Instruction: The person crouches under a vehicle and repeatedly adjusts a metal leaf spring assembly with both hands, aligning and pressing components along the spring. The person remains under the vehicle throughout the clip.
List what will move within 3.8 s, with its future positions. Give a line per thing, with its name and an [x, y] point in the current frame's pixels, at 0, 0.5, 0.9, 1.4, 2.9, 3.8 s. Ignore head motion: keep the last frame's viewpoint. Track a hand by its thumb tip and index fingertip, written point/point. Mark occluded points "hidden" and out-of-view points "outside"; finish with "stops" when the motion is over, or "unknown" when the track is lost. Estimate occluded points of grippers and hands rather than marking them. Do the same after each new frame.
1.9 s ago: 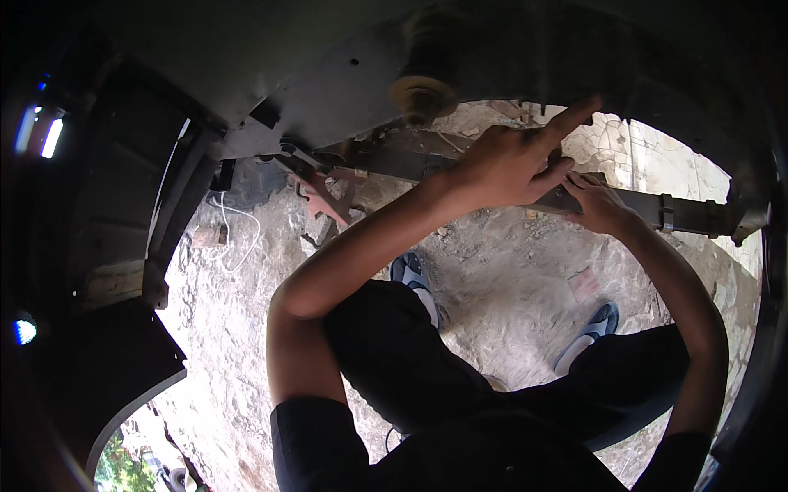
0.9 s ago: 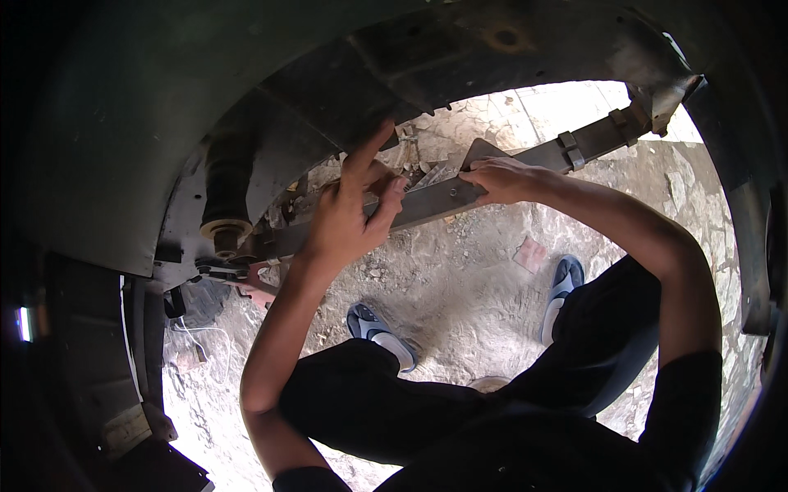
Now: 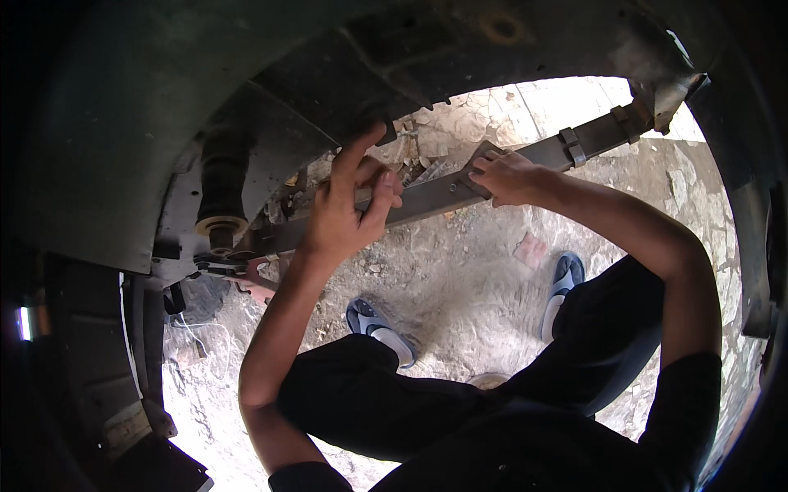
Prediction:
rectangular metal plate: [488, 169] [487, 181] [486, 186] [483, 188] [481, 176] hidden
left hand: [386, 176]/[369, 127] [367, 166]/[351, 132] [372, 164]/[353, 121] [380, 169]/[366, 114] [400, 152]/[392, 132] [434, 143]/[427, 111]
right hand: [497, 214]/[474, 180] [498, 214]/[478, 185] [502, 226]/[473, 188] [499, 232]/[468, 197] [480, 192]/[469, 179] [485, 220]/[470, 192]

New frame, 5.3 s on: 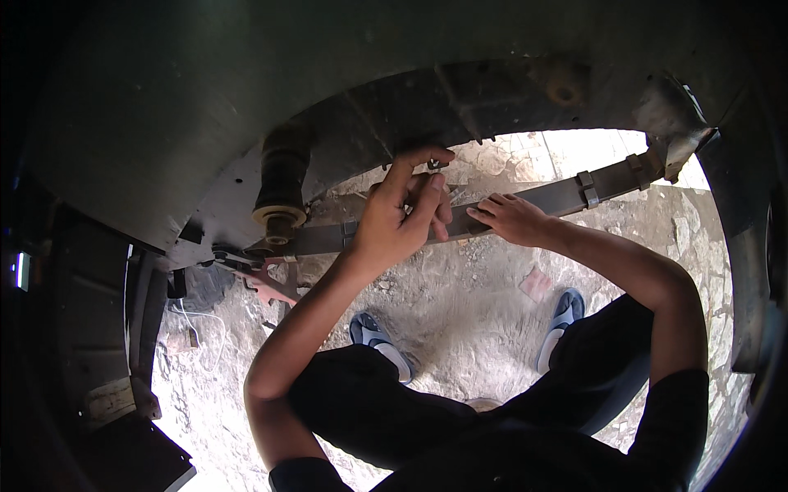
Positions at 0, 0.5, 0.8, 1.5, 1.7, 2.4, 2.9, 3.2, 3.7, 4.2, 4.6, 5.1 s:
rectangular metal plate: [490, 214] [495, 207] [492, 210] [493, 204] [495, 215] [500, 210] [503, 204] [498, 203] [500, 211] [495, 206] [494, 204] [498, 213]
left hand: [439, 181]/[444, 158] [425, 174]/[430, 158] [409, 166]/[422, 153] [412, 169]/[425, 155] [414, 170]/[429, 153] [426, 176]/[429, 167] [435, 179]/[431, 172] [440, 174]/[434, 166] [442, 179]/[436, 164] [434, 180]/[428, 166] [436, 180]/[428, 166] [441, 179]/[444, 167]
right hand: [496, 229]/[471, 212] [500, 239]/[482, 207] [498, 242]/[483, 214] [495, 239]/[483, 211] [493, 249]/[479, 221] [500, 239]/[487, 209] [505, 241]/[488, 209] [500, 240]/[488, 204] [494, 255]/[482, 215] [495, 242]/[479, 210] [493, 244]/[480, 212] [491, 247]/[479, 217]

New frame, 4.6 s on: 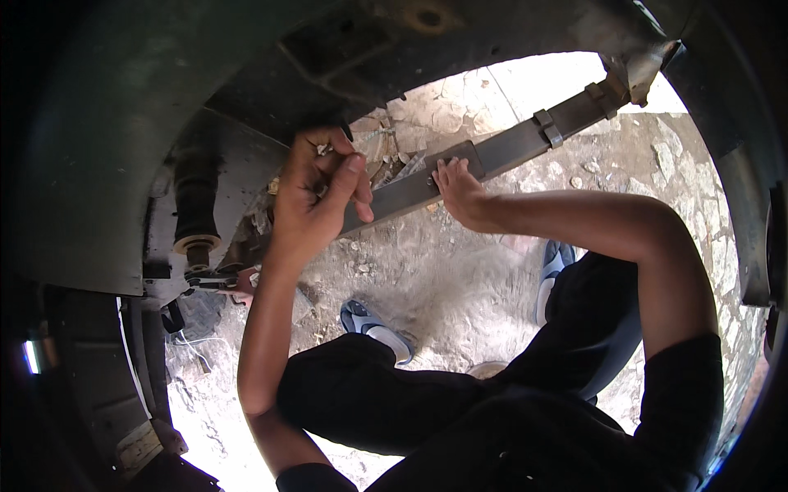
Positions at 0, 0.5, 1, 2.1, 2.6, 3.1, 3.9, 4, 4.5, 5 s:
left hand: [360, 159]/[349, 147] [360, 159]/[364, 145] [342, 152]/[367, 139] [327, 151]/[348, 122] [345, 153]/[354, 125] [331, 155]/[325, 137] [343, 174]/[306, 123] [352, 172]/[305, 121] [366, 175]/[320, 117] [370, 180]/[346, 115]
right hand: [461, 207]/[441, 177] [460, 211]/[441, 183] [462, 207]/[443, 178] [459, 229]/[444, 185] [466, 214]/[452, 173] [462, 217]/[446, 180] [460, 229]/[445, 186] [461, 221]/[446, 177] [459, 228]/[446, 182] [465, 214]/[446, 175]

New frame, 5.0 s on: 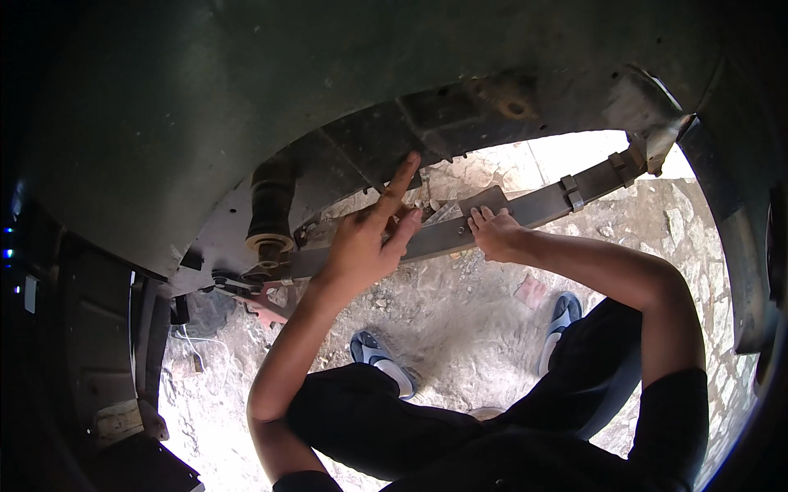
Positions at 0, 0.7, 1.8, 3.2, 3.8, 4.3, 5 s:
rectangular metal plate: [485, 208] [483, 217] [486, 218] [483, 216] [482, 223] [484, 224] [488, 226]
left hand: [417, 219]/[407, 159] [419, 202]/[417, 167] [407, 199]/[403, 179] [405, 213]/[393, 156] [396, 213]/[402, 183] [442, 231]/[428, 155] [434, 200]/[433, 182]

